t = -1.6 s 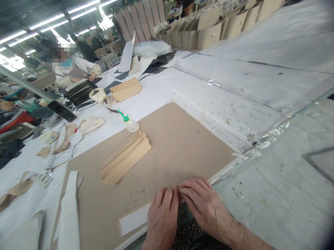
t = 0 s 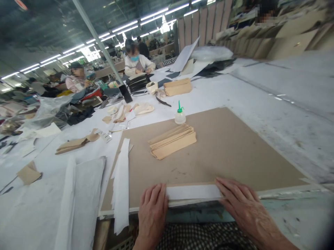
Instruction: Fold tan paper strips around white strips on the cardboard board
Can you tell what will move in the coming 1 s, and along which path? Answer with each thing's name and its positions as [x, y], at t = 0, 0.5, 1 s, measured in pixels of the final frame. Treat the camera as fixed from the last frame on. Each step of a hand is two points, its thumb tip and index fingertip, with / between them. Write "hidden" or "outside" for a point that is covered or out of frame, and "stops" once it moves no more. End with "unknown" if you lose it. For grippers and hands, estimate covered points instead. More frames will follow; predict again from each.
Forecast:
tan strip with white lining: [192, 192] [204, 201] [216, 198]
left hand: [163, 196]/[165, 185] [192, 207]/[187, 189] [228, 207]/[222, 194]
right hand: [226, 197]/[216, 183] [237, 205]/[229, 201] [237, 202]/[229, 200]

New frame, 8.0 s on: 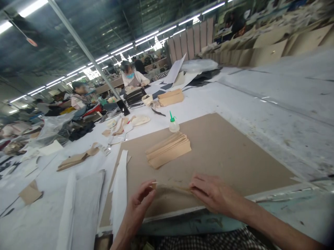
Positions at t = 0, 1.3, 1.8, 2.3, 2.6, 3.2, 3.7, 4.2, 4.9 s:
white strip: hidden hidden [117, 198] [114, 197] [114, 202] [126, 218] [186, 241] [179, 210] [176, 195]
left hand: [156, 191]/[156, 183] [158, 208]/[162, 203] [115, 215]/[116, 213] [106, 207]/[106, 213] [100, 202]/[101, 210] outside outside/[178, 229] [163, 211]/[158, 204] [160, 196]/[155, 191]
right hand: [192, 188]/[193, 193] [196, 200]/[182, 197] [192, 199]/[180, 198] [154, 195]/[141, 197] [124, 192]/[120, 192] [128, 182]/[124, 192] [202, 233]/[190, 209] [210, 196]/[214, 200] [202, 187]/[208, 189]

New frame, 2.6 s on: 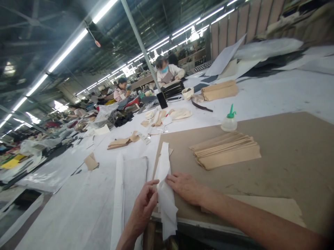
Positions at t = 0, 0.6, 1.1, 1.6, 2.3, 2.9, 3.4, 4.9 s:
white strip: [165, 194] [193, 221] outside [260, 239] [240, 213] [237, 213] [237, 212] [238, 210]
left hand: [157, 191]/[157, 199] outside outside [241, 231]/[222, 216] [222, 206]/[209, 197] [220, 206]/[209, 198] [220, 206]/[211, 198] [205, 204]/[202, 191]
right hand: [174, 187]/[168, 186] [191, 180]/[178, 188] outside/[287, 245] outside [294, 217]/[312, 225] [294, 217]/[310, 225] [295, 215]/[309, 224] [289, 210]/[290, 206]

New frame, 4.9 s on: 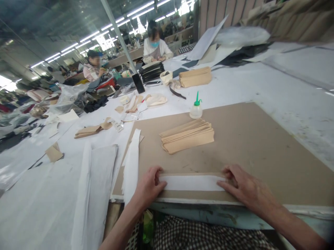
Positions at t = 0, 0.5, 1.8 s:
left hand: [163, 182]/[162, 172] [165, 194]/[176, 183] [179, 193]/[184, 187]
right hand: [221, 179]/[223, 176] [224, 185]/[214, 184] [241, 197]/[229, 186]

